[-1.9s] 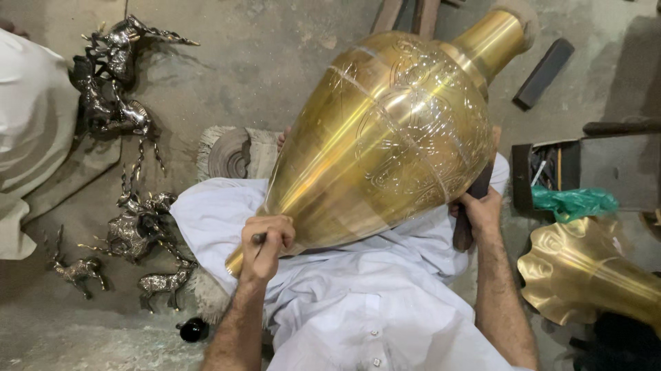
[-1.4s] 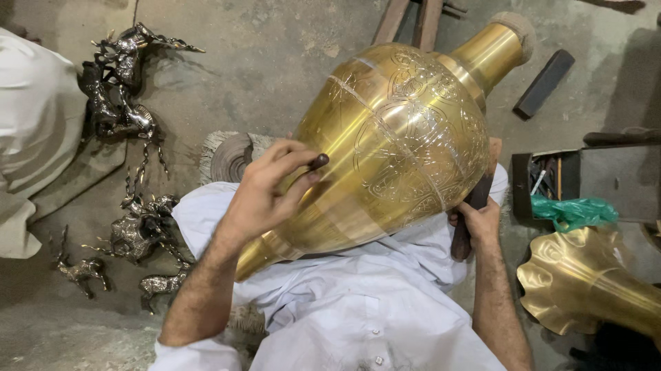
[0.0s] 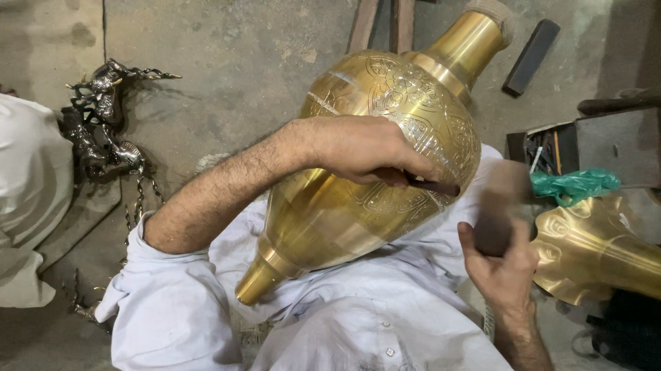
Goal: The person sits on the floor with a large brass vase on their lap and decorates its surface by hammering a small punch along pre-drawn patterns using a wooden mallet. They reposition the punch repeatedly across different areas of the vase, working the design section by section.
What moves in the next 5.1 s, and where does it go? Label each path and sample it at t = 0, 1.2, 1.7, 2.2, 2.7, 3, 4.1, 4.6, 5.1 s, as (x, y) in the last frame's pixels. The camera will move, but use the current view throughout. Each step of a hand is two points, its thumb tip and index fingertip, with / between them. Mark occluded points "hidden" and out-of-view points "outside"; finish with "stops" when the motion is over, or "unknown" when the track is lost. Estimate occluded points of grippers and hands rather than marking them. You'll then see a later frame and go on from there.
small dark metal punch: (432, 185) (426, 204) (423, 204) (423, 202) (411, 183) (417, 164) (386, 129) (385, 130) (400, 149)
wooden bar mallet: (499, 208) (524, 252) (469, 217) (509, 241) (465, 197) (520, 167) (468, 79) (479, 66) (450, 136)
left hand: (403, 193)/(437, 182) (398, 199)/(428, 201) (396, 198)/(427, 202) (397, 199)/(429, 201) (395, 188)/(425, 182) (389, 175)/(420, 158) (375, 155)/(385, 123) (374, 157)/(384, 127) (374, 166)/(399, 141)
right hand: (466, 227)/(495, 220) (453, 231)/(476, 226) (447, 231)/(473, 221) (450, 226)/(473, 218) (457, 216)/(477, 217) (473, 199)/(504, 187) (486, 138)/(513, 97) (475, 134)/(497, 96) (475, 166)/(503, 136)

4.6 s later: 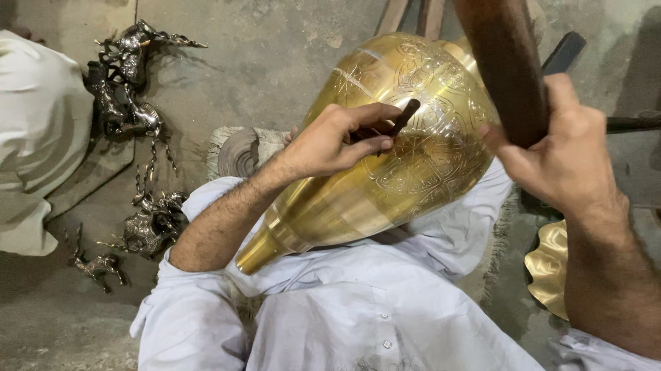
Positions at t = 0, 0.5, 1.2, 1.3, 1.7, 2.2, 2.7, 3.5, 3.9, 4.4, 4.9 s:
small dark metal punch: (403, 118) (415, 138) (412, 169) (419, 173) (413, 179) (422, 148) (419, 149) (378, 118) (365, 123) (351, 128) (342, 138)
wooden bar mallet: (504, 64) (466, 133) (466, 174) (505, 179) (474, 185) (492, 164) (497, 157) (467, 45) (407, 34) (358, 63) (380, 79)
left hand: (389, 143)/(402, 115) (388, 152)/(415, 131) (392, 175)/(414, 167) (391, 175)/(412, 166) (382, 174)/(414, 176) (396, 158)/(424, 146) (395, 159)/(424, 142) (372, 141)/(372, 112) (367, 146)/(364, 122) (359, 150)/(355, 130) (355, 146)/(344, 140)
right hand: (491, 132)/(518, 96) (487, 165)/(519, 138) (485, 193)/(506, 174) (484, 189)/(508, 175) (485, 198)/(506, 182) (487, 196)/(511, 182) (508, 184)/(531, 167) (504, 101)/(519, 59) (485, 72)/(485, 37) (446, 72)/(426, 30) (470, 63)/(459, 40)

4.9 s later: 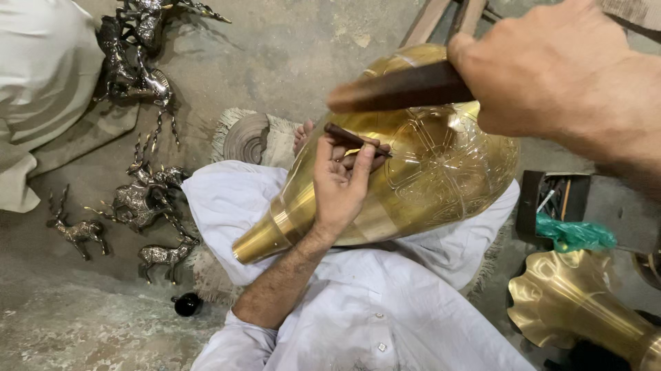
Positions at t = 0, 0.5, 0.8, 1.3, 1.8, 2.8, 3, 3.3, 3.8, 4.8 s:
small dark metal punch: (356, 139) (353, 146) (352, 143) (367, 144) (387, 121) (433, 161) (422, 131) (417, 134) (422, 157) (449, 162)
wooden bar mallet: (408, 88) (314, 92) (298, 87) (348, 96) (417, 68) (501, 205) (499, 188) (492, 169) (487, 164) (485, 205)
left hand: (368, 150)/(358, 142) (369, 154)/(359, 147) (366, 152)/(355, 145) (369, 146)/(362, 132) (384, 148)/(385, 134) (404, 168)/(436, 160) (401, 155)/(426, 128) (399, 156)/(421, 126) (410, 170)/(427, 162) (417, 171)/(461, 155)
right hand: (501, 88)/(494, 63) (427, 68)/(423, 55) (399, 69)/(388, 53) (425, 76)/(408, 57) (501, 106)/(507, 62) (497, 217)/(529, 211) (474, 227)/(501, 218) (512, 201)/(533, 177) (507, 184)/(543, 166) (483, 228)/(504, 218)

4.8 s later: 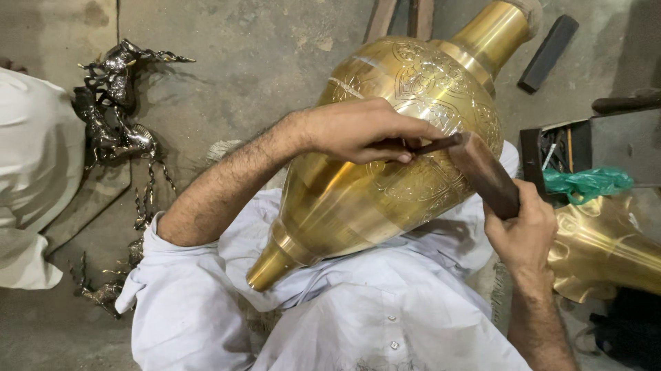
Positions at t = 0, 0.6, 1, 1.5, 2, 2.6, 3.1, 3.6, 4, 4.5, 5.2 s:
small dark metal punch: (437, 145) (439, 159) (436, 170) (431, 161) (431, 163) (414, 136) (374, 116) (443, 129) (450, 130) (431, 119) (429, 128)
wooden bar mallet: (487, 175) (525, 177) (578, 189) (502, 174) (571, 170) (542, 117) (482, 107) (513, 149) (608, 135) (594, 93) (525, 101)
left hand: (407, 162)/(447, 136) (409, 168)/(444, 154) (408, 175)/(452, 162) (409, 170)/(442, 157) (402, 167)/(431, 158) (394, 154)/(421, 129) (375, 142)/(381, 106) (419, 155)/(445, 117) (427, 153)/(444, 119) (415, 148)/(423, 112) (418, 155)/(432, 116)
right hand: (492, 199)/(510, 184) (512, 189)/(544, 174) (516, 190)/(536, 179) (508, 191)/(535, 175) (514, 182)/(544, 171) (525, 144)/(553, 120) (521, 134)/(533, 107) (516, 176)/(541, 163) (541, 144)/(562, 130) (550, 123)/(566, 112) (544, 122)/(547, 95)

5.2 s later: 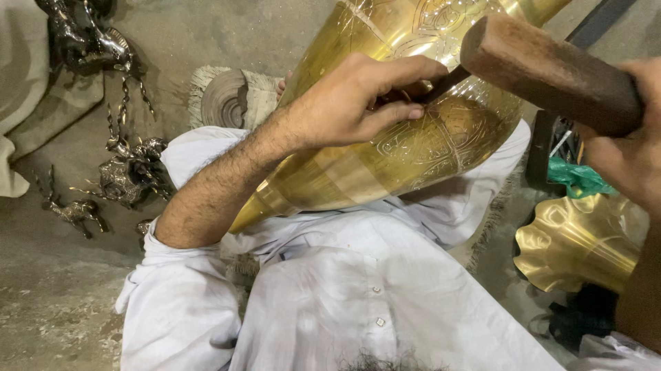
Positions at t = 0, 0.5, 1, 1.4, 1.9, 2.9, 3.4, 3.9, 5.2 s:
small dark metal punch: (442, 85) (452, 91) (460, 123) (458, 154) (445, 176) (449, 161) (446, 162) (446, 164) (437, 111)
wooden bar mallet: (555, 75) (629, 73) (620, 149) (591, 214) (520, 228) (589, 227) (578, 223) (528, 196) (529, 125)
left hand: (423, 115)/(449, 71) (421, 119)/(452, 76) (428, 137)/(469, 114) (420, 151)/(457, 147) (410, 165)/(453, 175) (414, 154)/(458, 158) (413, 156)/(458, 162) (414, 156)/(451, 161) (410, 124)/(453, 98)
right hand: (568, 103)/(580, 72) (571, 124)/(595, 92) (546, 149)/(570, 146) (518, 176)/(538, 178) (497, 197)/(526, 199) (517, 191)/(535, 195) (508, 189)/(531, 195) (496, 190)/(524, 187) (537, 146)/(575, 133)

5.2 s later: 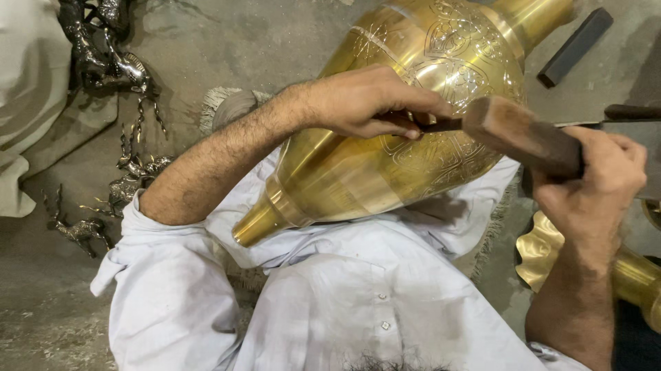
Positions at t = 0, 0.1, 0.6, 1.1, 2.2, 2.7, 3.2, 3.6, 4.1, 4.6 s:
small dark metal punch: (441, 126) (448, 124) (458, 138) (466, 156) (445, 122) (428, 104) (412, 94) (395, 98) (380, 108) (414, 93)
wooden bar mallet: (525, 137) (614, 135) (513, 146) (593, 204) (615, 125) (629, 72) (591, 11) outside outside outside
left hand: (416, 138)/(456, 113) (417, 137)/(456, 112) (422, 149)/(469, 135) (429, 163)/(476, 146) (420, 144)/(455, 110) (409, 130)/(425, 88) (403, 125)/(407, 84) (396, 124)/(390, 89) (385, 131)/(373, 101) (403, 127)/(405, 87)
right hand: (533, 156)/(568, 144) (537, 148)/(566, 142) (493, 177)/(523, 166) (524, 189)/(556, 179) (542, 138)/(575, 120) (552, 103)/(573, 82) (531, 68)/(549, 42) (545, 50)/(538, 14) (488, 41)/outside outside

